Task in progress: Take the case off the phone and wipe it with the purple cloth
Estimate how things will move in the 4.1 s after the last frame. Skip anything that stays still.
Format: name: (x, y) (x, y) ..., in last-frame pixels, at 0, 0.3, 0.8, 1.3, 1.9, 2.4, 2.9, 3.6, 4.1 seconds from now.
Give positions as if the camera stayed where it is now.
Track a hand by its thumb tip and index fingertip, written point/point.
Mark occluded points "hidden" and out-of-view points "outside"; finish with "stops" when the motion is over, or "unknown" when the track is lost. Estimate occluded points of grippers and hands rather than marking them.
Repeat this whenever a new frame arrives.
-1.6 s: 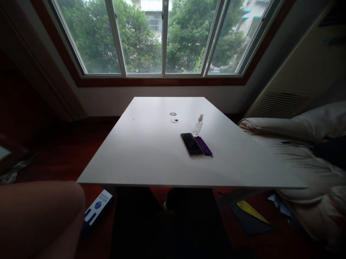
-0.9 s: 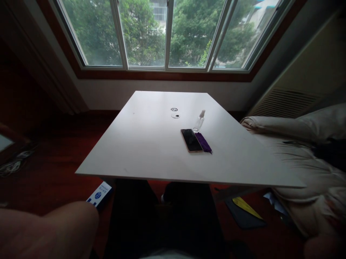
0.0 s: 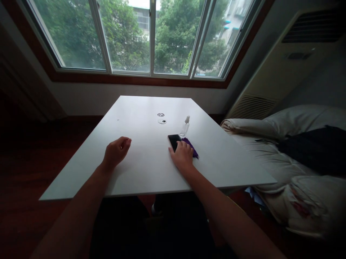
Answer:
smartphone with black screen: (175, 142) (174, 142) (166, 145) (164, 144) (166, 148) (160, 136) (161, 137) (163, 137) (156, 140)
left hand: (130, 142)/(129, 143) (133, 144)/(131, 145) (134, 146)/(132, 148) (135, 146)/(132, 148) (134, 145)/(132, 148) (133, 145)/(131, 149) (133, 146)/(131, 149) (133, 146)/(131, 149) (136, 147)/(133, 149)
right hand: (172, 148)/(178, 143) (173, 148)/(180, 143) (164, 151)/(171, 144) (159, 150)/(171, 141) (172, 151)/(178, 146) (159, 143)/(163, 136) (160, 142)/(166, 134) (161, 142)/(168, 132) (150, 146)/(161, 137)

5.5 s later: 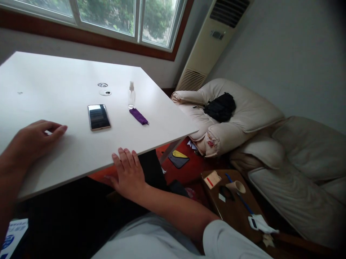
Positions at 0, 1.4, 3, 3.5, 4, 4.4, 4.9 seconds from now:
smartphone with black screen: (99, 117) (96, 111) (100, 113) (100, 113) (100, 113) (99, 112) (96, 110)
tan phone case: (101, 129) (96, 123) (104, 126) (104, 126) (104, 126) (103, 125) (99, 123)
right hand: (107, 177)/(115, 155) (91, 123)/(104, 112) unknown

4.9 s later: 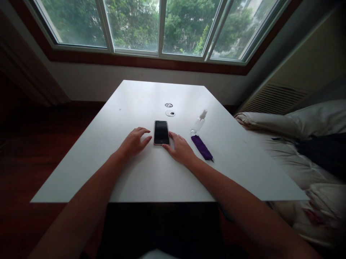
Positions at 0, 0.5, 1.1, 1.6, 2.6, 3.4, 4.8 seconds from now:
left hand: (151, 137)/(151, 132) (152, 138)/(152, 133) (151, 138)/(152, 133) (158, 143)/(158, 141) (163, 155)/(164, 142) (164, 156)/(165, 144) unknown
right hand: (164, 145)/(169, 132) (164, 144)/(168, 133) (162, 148)/(165, 134) (160, 154)/(162, 141) (163, 157)/(163, 143) stops

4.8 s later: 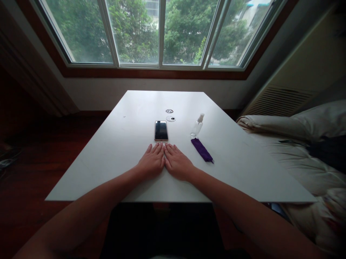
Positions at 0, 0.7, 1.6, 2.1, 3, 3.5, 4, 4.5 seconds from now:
smartphone with black screen: (161, 131) (161, 131) (160, 128) (159, 129) (153, 125) (149, 126) (151, 127) (156, 128)
tan phone case: (161, 141) (161, 141) hidden hidden (160, 126) (157, 126) (158, 126) (163, 129)
right hand: (165, 160)/(163, 147) (165, 159)/(163, 146) (154, 136)/(166, 127) (158, 143)/(167, 129) (159, 143)/(159, 144) (156, 147)/(157, 146) (157, 148)/(158, 147) (160, 145)/(159, 146)

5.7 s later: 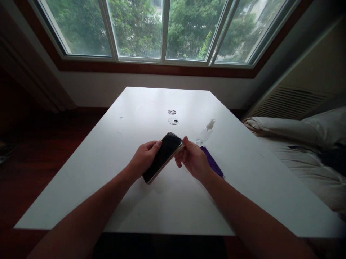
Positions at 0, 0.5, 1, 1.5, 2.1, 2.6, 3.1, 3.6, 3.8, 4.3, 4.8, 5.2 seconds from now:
smartphone with black screen: (163, 156) (176, 145) (171, 137) (139, 146) (190, 132) (192, 141) (185, 145) (188, 144) (187, 145) (181, 152) stops
tan phone case: (167, 161) (175, 149) (163, 152) (161, 154) (161, 168) (152, 146) (149, 145) stops
purple cloth: (212, 162) (212, 162) (212, 162) (212, 162) (212, 162) (212, 162) (212, 162) (212, 162) (212, 162) (212, 162) (212, 163) (199, 154)
left hand: (163, 141)/(165, 149) (172, 154)/(167, 138) (161, 144)/(161, 137) (127, 123)/(135, 133) (168, 148)/(165, 136) (160, 152)/(153, 140) (157, 145)/(149, 139) (159, 148)/(155, 140) (159, 149)/(156, 142) (159, 151)/(157, 143) (157, 153)/(155, 142) (155, 153)/(157, 141)
right hand: (185, 137)/(178, 151) (179, 140)/(173, 154) (173, 145)/(169, 154) (175, 141)/(175, 139) (172, 153)/(170, 140) (177, 147)/(177, 145) (173, 150)/(175, 148) (175, 150)/(176, 145) (176, 150)/(179, 144) (189, 148)/(192, 151) (202, 157)/(209, 155) (193, 145)/(197, 145)

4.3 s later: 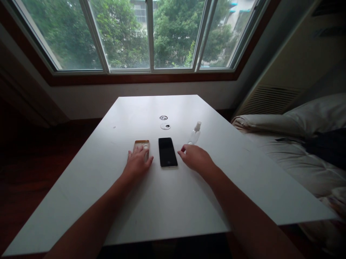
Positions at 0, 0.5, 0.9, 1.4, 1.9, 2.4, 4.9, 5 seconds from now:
tan phone case: (142, 149) (142, 149) (142, 149) (140, 147) (143, 145) (153, 159) (154, 157) hidden
purple cloth: (203, 163) (203, 163) (190, 155) (176, 142) (176, 140) (164, 145) (167, 151) (172, 141)
left hand: (151, 156)/(149, 149) (150, 159)/(148, 149) (147, 159)/(148, 147) (143, 154)/(148, 146) (139, 146)/(140, 143) (150, 147)/(147, 144) unknown
right hand: (180, 151)/(183, 154) (193, 159)/(199, 155) (182, 147)/(187, 147) (173, 141)/(178, 140) (176, 138)/(179, 140) (169, 148)/(169, 143) (169, 146)/(166, 146) (169, 146)/(166, 145)

